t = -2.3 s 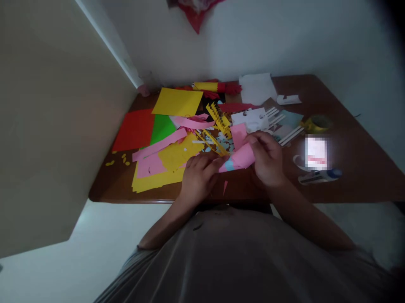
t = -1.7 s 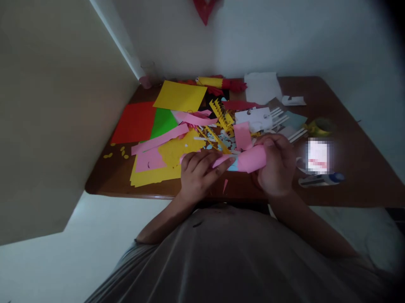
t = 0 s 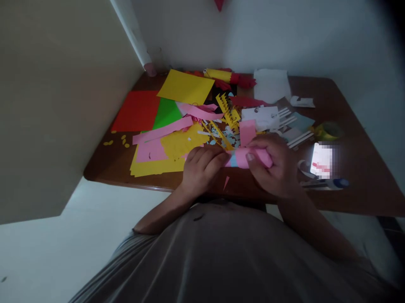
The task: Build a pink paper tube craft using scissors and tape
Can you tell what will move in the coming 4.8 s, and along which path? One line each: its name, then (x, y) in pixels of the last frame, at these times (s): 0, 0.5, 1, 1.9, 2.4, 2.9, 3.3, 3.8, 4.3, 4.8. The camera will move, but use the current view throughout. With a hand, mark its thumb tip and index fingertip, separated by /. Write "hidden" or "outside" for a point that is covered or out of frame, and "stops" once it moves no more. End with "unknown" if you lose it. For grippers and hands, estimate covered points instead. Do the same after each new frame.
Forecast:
pink paper tube with blue band: (228, 159) (226, 161) (229, 163) (233, 165) (237, 167) (238, 169) (238, 169) (239, 170) (237, 170) (236, 173)
short pink paper sleeve: (252, 157) (249, 152) (249, 148) (255, 144) (258, 144) (264, 143) (261, 144) (262, 146) stops
left hand: (221, 160)/(229, 155) (226, 168)/(228, 152) (233, 175)/(236, 145) (239, 178)/(239, 147) (241, 180)/(234, 145) (237, 177)/(243, 152) (239, 181)/(241, 150) (237, 180)/(243, 157) (240, 182)/(233, 156) (239, 183)/(230, 155)
right hand: (249, 155)/(248, 149) (251, 145)/(245, 141) (250, 141)/(247, 137) (241, 154)/(236, 137) (239, 154)/(240, 144) (243, 152)/(242, 150) (243, 156)/(240, 146) (243, 160)/(241, 152) (238, 159)/(240, 156) (234, 165)/(238, 160)

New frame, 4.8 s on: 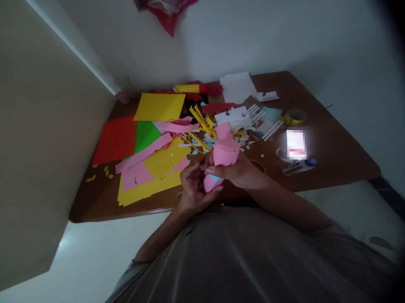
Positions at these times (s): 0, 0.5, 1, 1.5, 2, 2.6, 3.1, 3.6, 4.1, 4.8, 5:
pink paper tube with blue band: (213, 180) (213, 180) (212, 174) (219, 140) (221, 143) (217, 151) (205, 158) (188, 156) (177, 175) stops
short pink paper sleeve: (226, 152) (226, 152) (224, 143) (244, 126) (243, 131) (240, 133) (232, 138) (246, 135) (215, 162) (211, 157) (210, 157)
left hand: (222, 188)/(204, 164) (222, 188)/(208, 166) (219, 183)/(201, 150) (196, 165)/(182, 143) (211, 166)/(203, 144) (205, 166)/(202, 151) (198, 169)/(195, 153) (180, 169)/(177, 156) (204, 158)/(215, 145) (199, 160)/(205, 151) (198, 158)/(201, 153)
right hand: (206, 175)/(211, 168) (206, 173)/(210, 169) (207, 157)/(212, 155) (230, 123)/(230, 125) (228, 128)/(230, 131) (224, 131)/(225, 135) (217, 150)/(219, 138) (231, 142)/(232, 139) (210, 177)/(209, 177) (210, 166)/(211, 162) (211, 163)/(212, 162)

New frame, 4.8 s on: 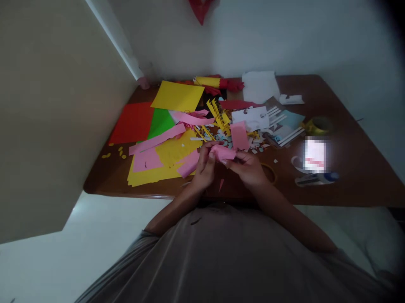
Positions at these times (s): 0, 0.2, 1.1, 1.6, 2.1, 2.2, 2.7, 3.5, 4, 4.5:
short pink paper sleeve: (223, 153) (221, 152) (217, 153) (218, 154) (212, 154) (211, 154) (213, 156) (213, 156) (208, 157) (211, 158)
scissors with red and yellow handles: (263, 169) (263, 169) (263, 169) (257, 169) (247, 186) (243, 189) (239, 184) (239, 186) (235, 188) (237, 185)
left hand: (211, 154)/(217, 146) (210, 151)/(213, 147) (217, 154)/(214, 145) (215, 146)/(214, 144) unknown
right hand: (221, 161)/(221, 158) (222, 159)/(223, 158) (247, 157)/(248, 160) (259, 178)/(264, 178) (252, 206)/(248, 197) (247, 208)/(245, 200) (232, 200)/(239, 193) (231, 200)/(240, 194) (233, 206)/(240, 201) (230, 199)/(241, 197)

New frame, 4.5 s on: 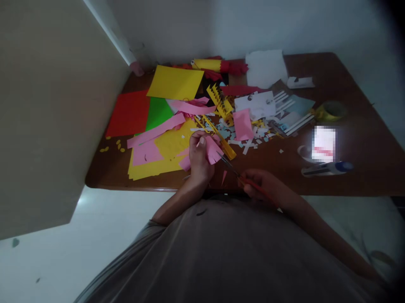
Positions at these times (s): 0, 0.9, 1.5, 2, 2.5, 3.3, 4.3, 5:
left hand: (202, 135)/(203, 137) (201, 135)/(201, 136) (200, 136)/(205, 136) (205, 134)/(201, 132) (206, 132)/(204, 133) (206, 135)/(207, 134) (210, 138)/(201, 133) (217, 141)/(204, 134)
right hand: (234, 192)/(245, 189) (235, 192)/(246, 190) (235, 193)/(247, 188) (239, 188)/(247, 189) (238, 187)/(249, 189) (238, 189)/(248, 190) (242, 189)/(246, 192) (243, 185)/(248, 193)

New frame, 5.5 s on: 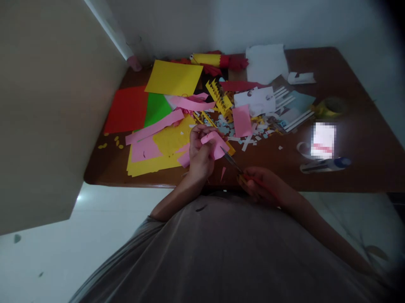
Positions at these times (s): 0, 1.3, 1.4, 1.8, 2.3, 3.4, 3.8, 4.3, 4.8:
left hand: (216, 137)/(203, 129) (216, 137)/(205, 130) (216, 137)/(205, 130) (217, 135)/(206, 130) (213, 132)/(204, 127) (215, 133)/(211, 133) (219, 135)/(211, 132) (217, 134)/(207, 128) (218, 136)/(211, 132)

